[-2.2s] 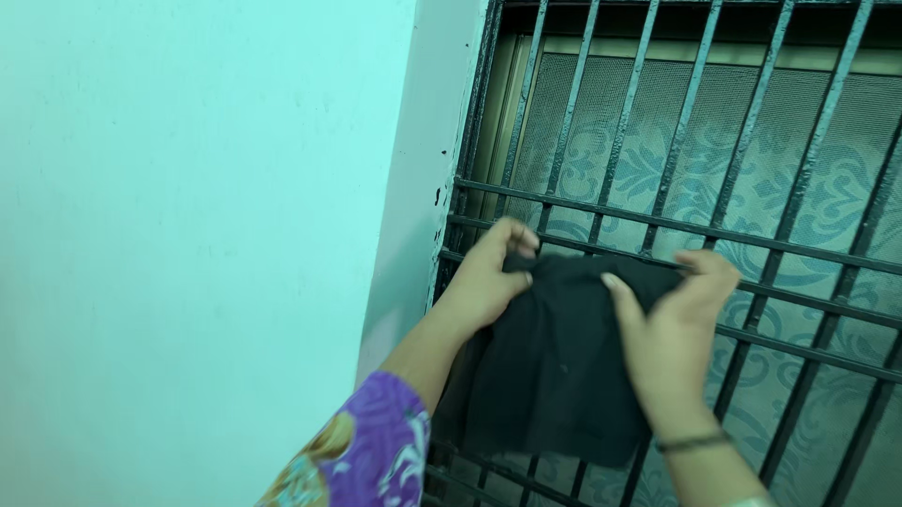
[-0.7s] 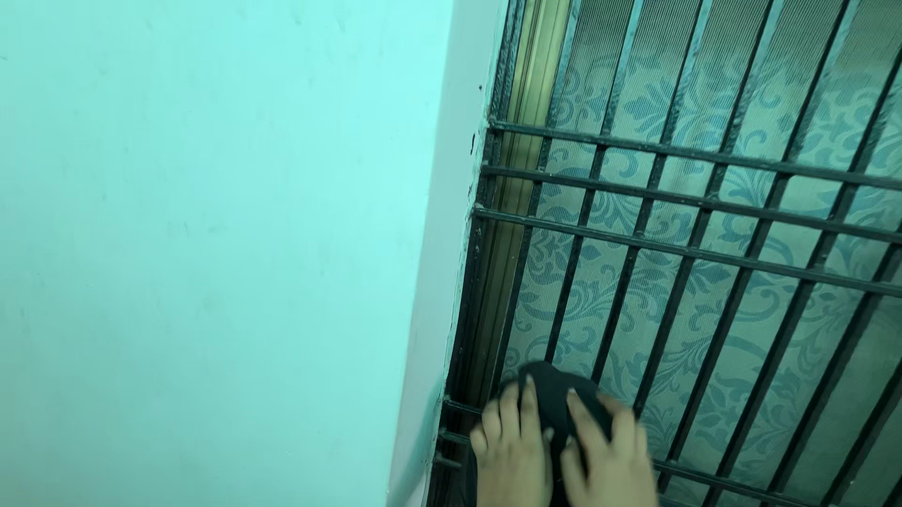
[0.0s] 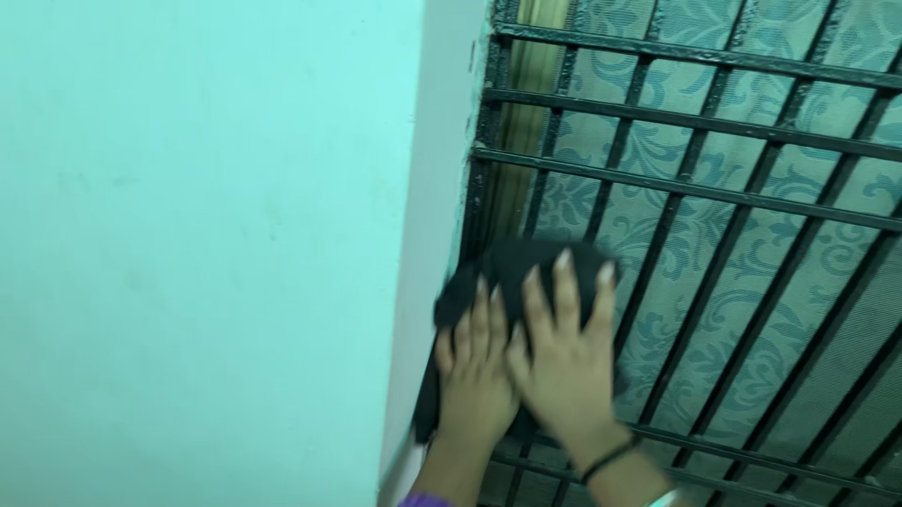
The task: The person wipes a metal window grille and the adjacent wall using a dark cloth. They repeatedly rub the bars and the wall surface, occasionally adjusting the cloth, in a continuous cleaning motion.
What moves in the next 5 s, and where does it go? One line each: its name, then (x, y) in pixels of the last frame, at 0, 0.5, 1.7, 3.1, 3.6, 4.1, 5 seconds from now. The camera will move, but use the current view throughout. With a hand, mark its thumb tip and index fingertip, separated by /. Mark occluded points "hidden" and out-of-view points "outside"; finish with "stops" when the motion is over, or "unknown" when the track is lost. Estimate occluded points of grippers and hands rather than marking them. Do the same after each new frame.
dark cloth: (521, 338) (570, 439) (763, 446) outside outside outside outside
left hand: (518, 345)/(493, 293) (575, 439)/(543, 382) (765, 465)/(742, 415) outside outside outside outside
right hand: (519, 334)/(530, 280) (611, 449)/(588, 369) (795, 483)/(810, 428) outside outside outside outside

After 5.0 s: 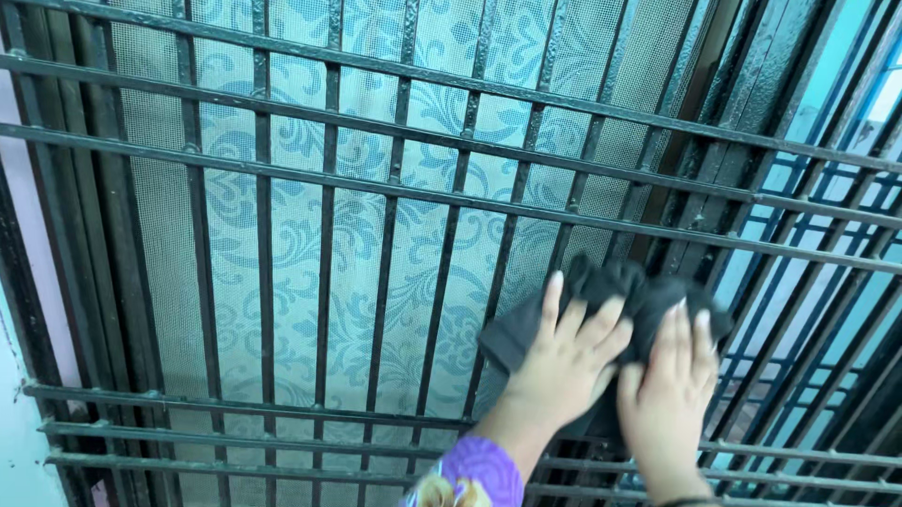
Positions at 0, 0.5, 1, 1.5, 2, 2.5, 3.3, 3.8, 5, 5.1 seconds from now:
dark cloth: (609, 349) (570, 457) (382, 450) (40, 461) (329, 459) (573, 467) (402, 459) (49, 466) (341, 471) (393, 471)
left hand: (614, 370)/(625, 325) (587, 476)/(591, 438) (364, 470)/(380, 424) (47, 466)/(24, 415) (343, 481)/(330, 429) (567, 478)/(563, 440) (378, 476)/(382, 430) (36, 481)/(11, 401) (339, 481)/(338, 409) (401, 482)/(402, 412)
right hand: (635, 366)/(670, 312) (626, 461)/(635, 416) (401, 463)/(437, 415) (60, 466)/(48, 403) (372, 469)/(363, 419) (609, 476)/(601, 430) (429, 476)/(430, 418) (82, 465)/(81, 399) (381, 472)/(368, 416) (439, 474)/(426, 416)

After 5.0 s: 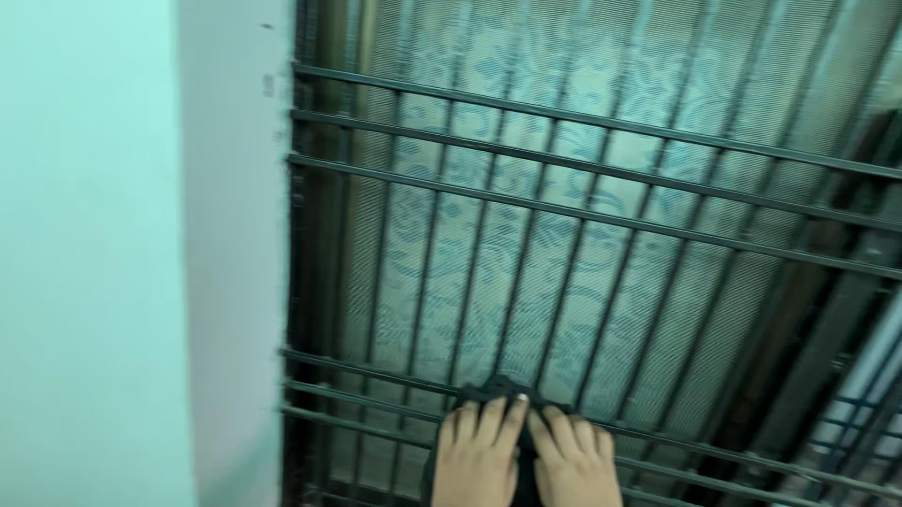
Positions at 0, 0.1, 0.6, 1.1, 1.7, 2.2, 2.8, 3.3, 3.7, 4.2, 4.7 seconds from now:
dark cloth: (514, 448) (556, 456) (697, 499) (651, 293) (531, 380) (706, 266) (636, 423) (615, 291) (567, 316) (517, 416) (459, 275)
left hand: (514, 455)/(519, 394) (566, 466)/(571, 405) (721, 482)/(725, 446) (606, 272)/(628, 214) (549, 386)/(554, 349) (703, 269)/(706, 197) (669, 450)/(687, 394) (616, 290)/(614, 220) (566, 317)/(565, 269) (503, 408)/(522, 360) (458, 262)/(443, 206)
right hand: (542, 457)/(533, 408) (592, 469)/(582, 415) outside/(736, 455) (686, 265)/(731, 202) (565, 387)/(577, 349) (738, 239)/(747, 206) (683, 443)/(706, 401) (659, 278)/(657, 231) (577, 312)/(597, 266) (545, 422)/(551, 369) (464, 264)/(475, 212)

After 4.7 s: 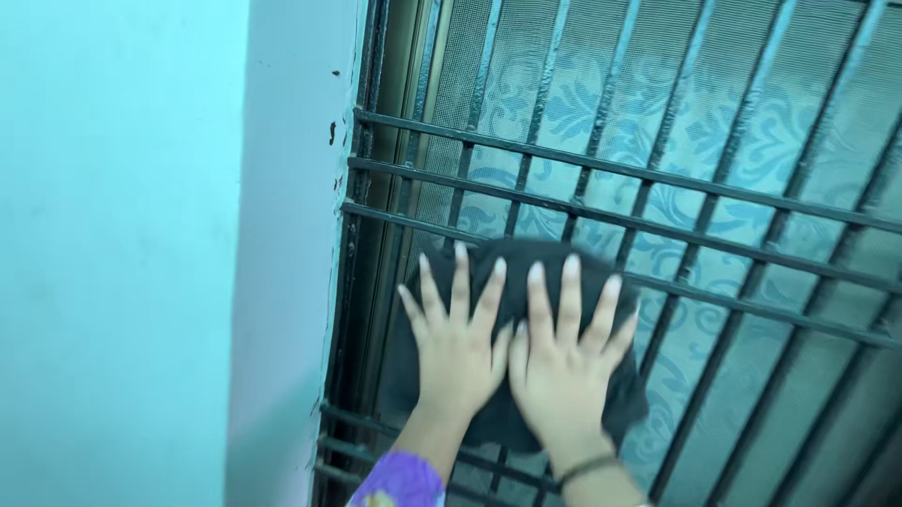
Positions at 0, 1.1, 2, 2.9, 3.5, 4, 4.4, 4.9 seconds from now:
dark cloth: (514, 342) (359, 327) (244, 493) outside (553, 504) outside outside outside
left hand: (513, 324)/(501, 262) (374, 300)/(340, 239) outside/(229, 431) (3, 454)/(23, 429) (563, 463)/(565, 432) (608, 413)/(629, 362) (593, 401)/(567, 328) (591, 403)/(571, 347)
right hand: (521, 329)/(537, 271) (367, 302)/(360, 244) outside/(256, 427) outside/(64, 465) (636, 467)/(635, 434) (598, 493)/(658, 469) outside outside

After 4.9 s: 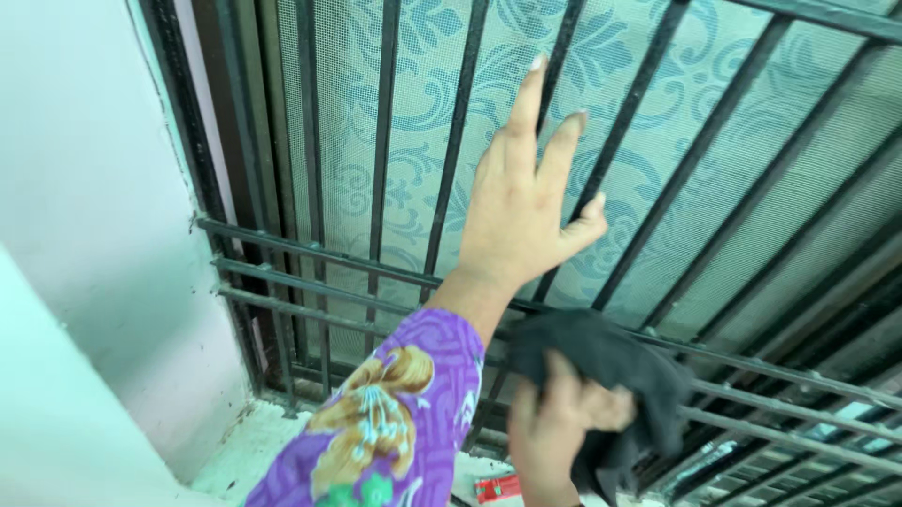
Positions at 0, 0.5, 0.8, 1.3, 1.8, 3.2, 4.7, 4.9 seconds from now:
dark cloth: (595, 394) (744, 444) (548, 394) (730, 441) (515, 373) (579, 430) (804, 414) (789, 414)
left hand: (594, 199)/(574, 112) (602, 199)/(567, 140) (596, 202)/(558, 160) (596, 203)/(555, 159) (584, 210)/(542, 174) (591, 198)/(541, 168) (587, 206)/(536, 184) (589, 209)/(539, 186)
right hand: (524, 384)/(549, 356) (658, 394)/(708, 396) (471, 373)/(500, 342) (630, 396)/(686, 382) (468, 403)/(468, 358) (521, 415)/(551, 374) (766, 376)/(829, 357) (703, 345)/(773, 349)

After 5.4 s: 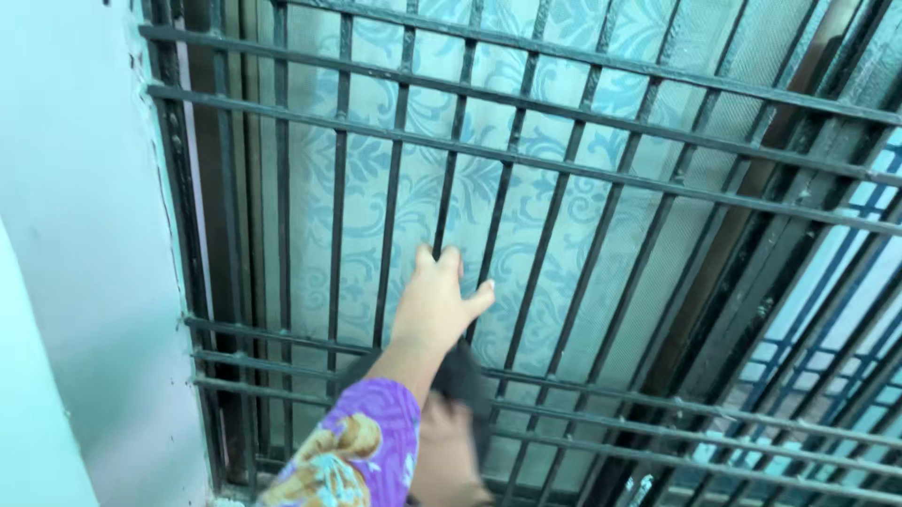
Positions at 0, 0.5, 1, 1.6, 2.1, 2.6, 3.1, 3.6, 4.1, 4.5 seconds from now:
dark cloth: (430, 406) (619, 449) (551, 445) (525, 446) (451, 443) (402, 421) (509, 278) (588, 286) (572, 331) (607, 273)
left hand: (491, 285)/(456, 272) (493, 286)/(457, 272) (493, 281)/(456, 265) (555, 374)/(566, 351) (406, 407)/(418, 377) (441, 438)/(405, 368) (640, 223)/(537, 182) (661, 304)/(667, 257) (630, 361)/(636, 295) (665, 262)/(659, 205)
right hand: (398, 446)/(404, 412) (555, 439)/(599, 424) (512, 441)/(524, 400) (594, 411)/(613, 369) (486, 411)/(477, 402) (451, 341)/(419, 364) (731, 170)/(745, 137) (702, 173)/(722, 124) (705, 199)/(730, 137) (692, 221)/(713, 174)

